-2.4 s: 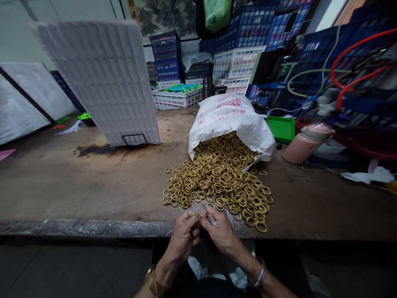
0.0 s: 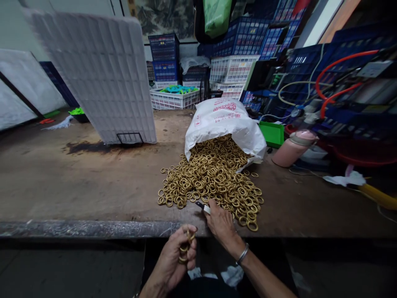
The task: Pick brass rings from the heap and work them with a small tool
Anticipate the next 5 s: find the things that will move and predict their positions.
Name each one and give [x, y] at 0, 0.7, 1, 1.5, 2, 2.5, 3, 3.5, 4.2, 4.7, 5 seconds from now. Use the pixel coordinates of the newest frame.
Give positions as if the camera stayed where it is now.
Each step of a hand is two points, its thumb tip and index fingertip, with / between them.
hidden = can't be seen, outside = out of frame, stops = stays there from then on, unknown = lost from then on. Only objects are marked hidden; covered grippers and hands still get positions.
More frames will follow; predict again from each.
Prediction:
small white-handled trimming knife: [204, 208] [205, 216] [206, 218] [209, 216] [212, 214] [206, 222] [204, 227] [202, 202] [196, 198] [204, 214] [206, 210]
bunch of brass rings: [184, 251] hidden hidden hidden hidden hidden hidden [189, 249] [185, 239] hidden hidden
brass ring: hidden [199, 218] [198, 220] [200, 220] [203, 221] [202, 221] [199, 221] [195, 231] hidden hidden hidden
left hand: [191, 234]/[193, 229] [189, 217]/[190, 225] [193, 220]/[192, 216] [201, 218]/[199, 227] [204, 221]/[203, 228] [201, 220]/[199, 225] [202, 223]/[198, 230] [193, 225]/[196, 236] [189, 220]/[190, 226] [196, 213]/[196, 221] [198, 218]/[201, 225]
right hand: [209, 211]/[208, 207] [203, 217]/[202, 217] [201, 217]/[200, 220] [202, 214]/[202, 222] [205, 213]/[208, 223] [212, 227]/[202, 224] [211, 232]/[201, 226] [207, 207]/[202, 203] [204, 203]/[198, 198] [200, 214]/[199, 216] [199, 211]/[200, 223]

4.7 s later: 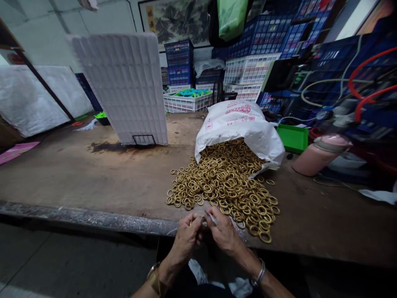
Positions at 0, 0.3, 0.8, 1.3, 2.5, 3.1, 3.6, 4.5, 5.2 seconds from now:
small white-handled trimming knife: [212, 218] [214, 214] [213, 215] [215, 216] [203, 204] [201, 199] [210, 219] [215, 212] [206, 223]
bunch of brass rings: hidden hidden hidden [197, 243] [186, 246] [185, 239] [189, 239] [197, 239] hidden
brass ring: [203, 219] [204, 221] [204, 222] [203, 224] [192, 231] hidden hidden hidden hidden
left hand: [203, 216]/[204, 224] [205, 220]/[208, 228] [205, 222]/[204, 231] [201, 221]/[200, 230] [189, 221]/[194, 230] [189, 220]/[190, 226] [199, 213]/[200, 219] [201, 220]/[203, 227] [201, 227]/[199, 237]
right hand: [207, 217]/[206, 220] [207, 214]/[208, 227] [205, 218]/[206, 224] [208, 216]/[208, 225] [206, 207]/[201, 204] [205, 203]/[201, 200] [204, 219]/[202, 220] [206, 214]/[206, 220] [214, 231]/[205, 227]

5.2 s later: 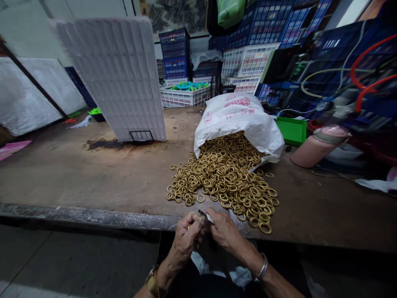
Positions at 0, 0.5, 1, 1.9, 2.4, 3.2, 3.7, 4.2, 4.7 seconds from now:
small white-handled trimming knife: [207, 217] [200, 200] [200, 200] [227, 210] [222, 215] [214, 222] [206, 222] [193, 199] hidden
brass ring: hidden hidden hidden [216, 217] [209, 223] [207, 218] [199, 219] [195, 229] [192, 229]
left hand: [202, 222]/[201, 231] [226, 253]/[229, 257] unknown
right hand: [215, 225]/[206, 221] [205, 203]/[201, 196] [205, 202]/[203, 198] [216, 220]/[214, 216] [211, 220]/[210, 219] [217, 226]/[212, 227] [216, 225]/[209, 220] [195, 201]/[194, 199] unknown

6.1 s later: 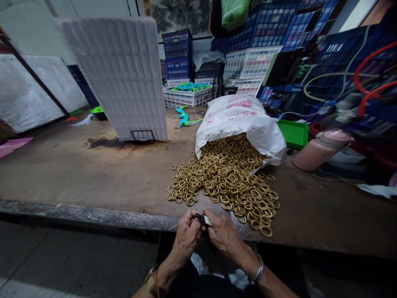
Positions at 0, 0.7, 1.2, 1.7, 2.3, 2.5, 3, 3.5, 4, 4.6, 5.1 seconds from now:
small white-handled trimming knife: [205, 219] [203, 204] [196, 195] [208, 211] [213, 211] [215, 211] [206, 222] [197, 202] [206, 204] [218, 211] [219, 213]
bunch of brass rings: hidden [194, 246] [186, 234] hidden hidden hidden hidden hidden [183, 234] hidden hidden
brass ring: hidden hidden hidden [199, 212] [203, 216] [203, 218] [200, 218] [197, 229] hidden hidden hidden
brass ring: hidden hidden hidden hidden hidden hidden hidden hidden [198, 208] [205, 221] [208, 219]
left hand: [204, 214]/[201, 221] [199, 222]/[202, 230] [190, 218]/[191, 217] [199, 210]/[200, 218] [203, 216]/[204, 227] [202, 217]/[202, 225] [203, 219]/[202, 227] [195, 223]/[200, 234] [184, 215]/[186, 225] [207, 221]/[209, 227] [207, 219]/[206, 229]
right hand: [212, 226]/[204, 224] [207, 207]/[203, 206] [201, 198]/[199, 195] [204, 211]/[202, 212] [205, 211]/[206, 218] [208, 212]/[208, 219] [213, 230]/[204, 227] [201, 205]/[198, 202] [203, 206]/[202, 208] [207, 215]/[210, 221] [212, 216]/[213, 225]

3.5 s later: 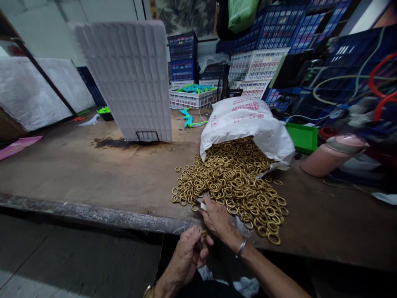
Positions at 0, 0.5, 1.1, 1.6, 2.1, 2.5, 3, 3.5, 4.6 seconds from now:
small white-handled trimming knife: [202, 205] [211, 207] [224, 216] [225, 217] [212, 228] [205, 206] [195, 201] [221, 214] [216, 224]
bunch of brass rings: hidden [188, 238] hidden hidden hidden [194, 245] [186, 239] hidden hidden
brass ring: hidden [203, 211] [210, 225] [213, 223] [206, 223] [201, 226] hidden hidden hidden
left hand: [201, 227]/[206, 239] [190, 218]/[191, 228] [213, 225]/[215, 231] [213, 224]/[212, 234] [209, 224]/[207, 232] [199, 226]/[203, 234] [189, 219]/[193, 225] [206, 218]/[207, 220] [207, 216]/[205, 225]
right hand: [206, 208]/[202, 205] [208, 210]/[207, 211] [213, 219]/[215, 226] [217, 220]/[218, 230] [219, 237]/[211, 232] [210, 211]/[206, 208] [203, 204]/[199, 202] [212, 219]/[215, 223] [217, 228]/[213, 231]

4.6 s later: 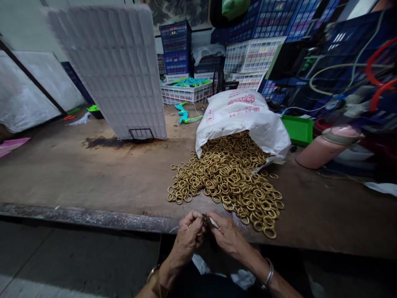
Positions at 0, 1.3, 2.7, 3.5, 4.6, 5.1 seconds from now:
small white-handled trimming knife: [212, 222] [188, 204] [223, 226] [214, 233] [212, 201] [226, 206]
brass ring: hidden hidden [213, 237] [212, 227] [198, 243] hidden
right hand: [213, 225]/[210, 229] [198, 208]/[192, 204] [214, 229]/[216, 235] [223, 240]/[213, 236] [223, 205]/[217, 202] [215, 209]/[217, 216]

